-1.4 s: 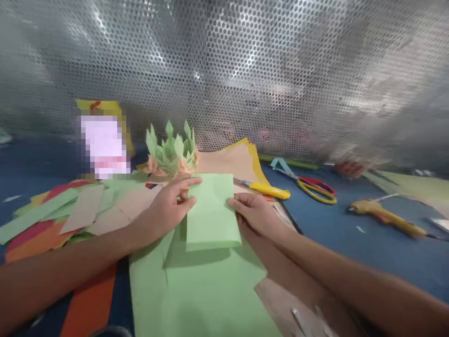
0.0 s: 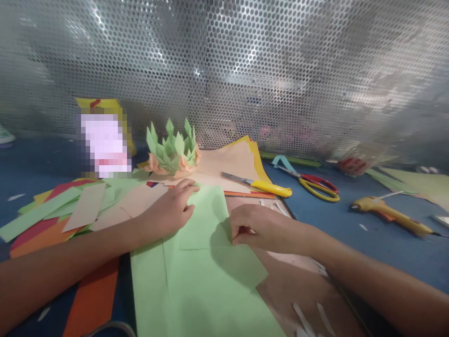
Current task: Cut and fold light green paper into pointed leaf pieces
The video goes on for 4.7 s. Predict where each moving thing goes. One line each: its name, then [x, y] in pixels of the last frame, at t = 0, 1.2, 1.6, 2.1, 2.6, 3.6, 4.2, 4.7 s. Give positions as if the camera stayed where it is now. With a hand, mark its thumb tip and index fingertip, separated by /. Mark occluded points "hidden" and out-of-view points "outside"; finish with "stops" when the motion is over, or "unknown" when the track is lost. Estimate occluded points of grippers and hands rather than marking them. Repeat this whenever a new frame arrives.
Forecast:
yellow utility knife: [261, 185] [261, 185] [257, 184] [273, 219] [270, 227] [257, 232] [257, 235] [255, 236]
small folded light green paper: [205, 218] [209, 217] [199, 205] [195, 202] [195, 201] [197, 202] [199, 207] [206, 222]
left hand: [190, 204]/[199, 192] [195, 208]/[204, 192] [200, 213]/[182, 203] [215, 243]/[218, 205] [215, 243]/[216, 204] [211, 220]/[215, 203] [211, 213]/[207, 186] [214, 220]/[211, 196]
right hand: [241, 239]/[242, 245] [231, 201]/[228, 178] [261, 188]/[252, 179] [289, 223]/[269, 217] [286, 233]/[263, 226] [268, 246]/[253, 240] [266, 245]/[248, 234] [267, 243]/[248, 233]

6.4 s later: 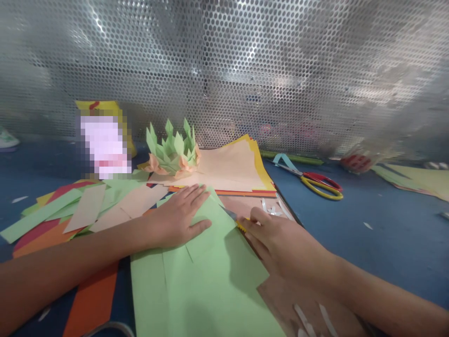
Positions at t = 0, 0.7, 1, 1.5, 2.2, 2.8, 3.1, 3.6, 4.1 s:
yellow utility knife: [243, 227] [240, 223] [241, 222] [241, 222] [239, 221] [238, 220] [238, 219] [234, 216] [230, 209]
small folded light green paper: [203, 223] [201, 223] [202, 222] [206, 225] [208, 233] stops
left hand: [210, 223]/[208, 194] [208, 223]/[204, 196] [208, 223]/[205, 196] [206, 215]/[209, 198] [206, 217]/[201, 212] [203, 213]/[201, 215] [203, 215]/[200, 217] stops
right hand: [250, 234]/[242, 236] [253, 234]/[241, 225] [255, 233]/[241, 224] [249, 236]/[237, 233] [249, 232]/[241, 226] [249, 229]/[238, 222] [251, 229]/[238, 221] [247, 229]/[234, 220] [241, 221]/[229, 211]

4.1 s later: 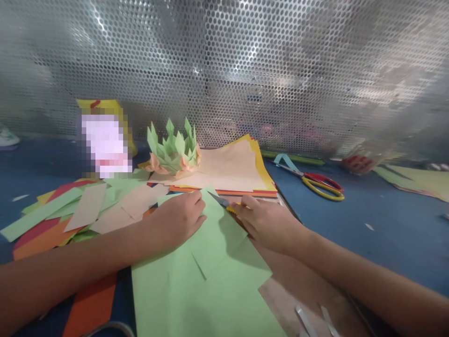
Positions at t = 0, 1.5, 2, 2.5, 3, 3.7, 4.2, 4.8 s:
yellow utility knife: [232, 209] [247, 190] [257, 195] stops
small folded light green paper: [210, 233] [210, 232] [209, 231] [208, 222] [214, 210] [266, 162] [263, 183] [216, 178]
light green paper sheet: [219, 275] [219, 275] [219, 275] [213, 270] [213, 265] [215, 240] [241, 242] [220, 229]
left hand: [204, 217]/[199, 219] [203, 213]/[203, 202] [199, 201]/[195, 190] [190, 191]/[193, 170] [201, 185]/[196, 172] [201, 182]/[193, 189] [193, 177]/[190, 185] [199, 180]/[200, 177]
right hand: [244, 221]/[231, 211] [253, 196]/[246, 185] [227, 258]/[215, 221] [231, 237]/[225, 200] [238, 209]/[235, 209] [268, 183]/[267, 187] [260, 188]/[260, 179] [251, 213]/[245, 203]

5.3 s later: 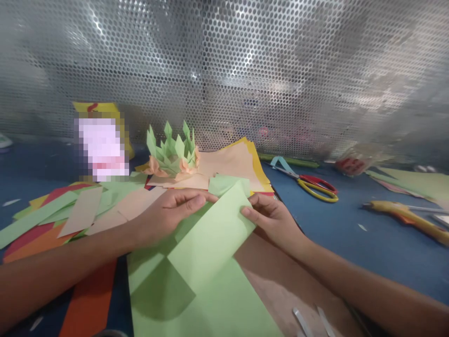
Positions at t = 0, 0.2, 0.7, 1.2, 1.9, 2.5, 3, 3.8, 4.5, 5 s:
light green paper sheet: [210, 236] [213, 239] [222, 226] [227, 229] [227, 229] [213, 218] [214, 223] stops
left hand: [208, 199]/[217, 204] [215, 215]/[212, 214] [211, 206]/[199, 193] [215, 211]/[204, 202] [213, 213]/[204, 209] [200, 211]/[206, 197] [200, 216]/[205, 203] [199, 217]/[205, 206] [202, 220]/[211, 218] [203, 220]/[210, 218]
right hand: [242, 209]/[249, 214] [242, 209]/[252, 215] [240, 216]/[226, 198] [234, 220]/[230, 204] [234, 219]/[229, 204] [250, 200]/[251, 191] [232, 228]/[224, 210] [233, 232]/[231, 215] [232, 234]/[229, 210] [232, 259]/[243, 261]

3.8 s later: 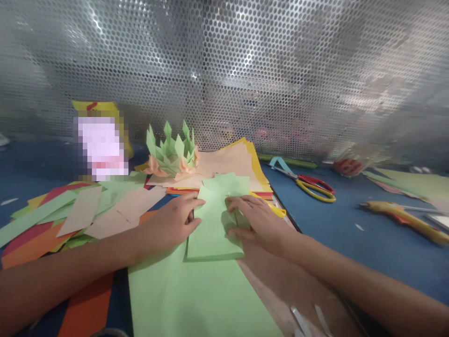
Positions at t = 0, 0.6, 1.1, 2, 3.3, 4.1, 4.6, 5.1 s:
yellow utility knife: [274, 210] [274, 210] [274, 210] [274, 210] hidden [271, 245] [272, 229] [275, 224]
light green paper sheet: [214, 223] [214, 224] [213, 226] [214, 225] [211, 215] [210, 218] [211, 203] [212, 195]
left hand: [199, 217]/[204, 206] [202, 220]/[211, 217] [203, 219]/[210, 218] [203, 220]/[211, 219] [210, 244]/[211, 217] [187, 257]/[210, 222] [194, 243]/[213, 204] [195, 201]/[202, 201]
right hand: [232, 231]/[230, 215] [231, 234]/[229, 210] [231, 257]/[242, 260] [238, 216]/[231, 209] unknown

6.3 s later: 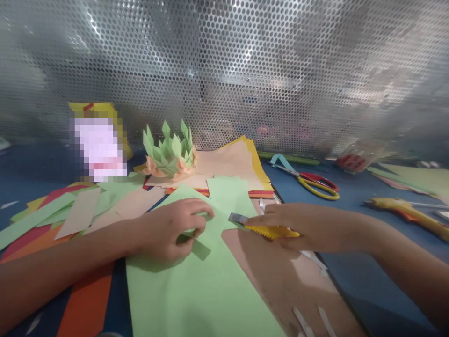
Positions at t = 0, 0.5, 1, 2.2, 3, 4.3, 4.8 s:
yellow utility knife: hidden [265, 239] [267, 236] [268, 228] hidden [264, 251] [260, 255]
light green paper sheet: [194, 220] [195, 222] [196, 223] [194, 223] [199, 231] [205, 241] [205, 241]
left hand: [192, 239]/[194, 242] [198, 220]/[212, 204] [196, 222]/[214, 207] [195, 225]/[218, 216] [198, 229]/[216, 213] [204, 242]/[215, 215] [199, 243]/[201, 227]

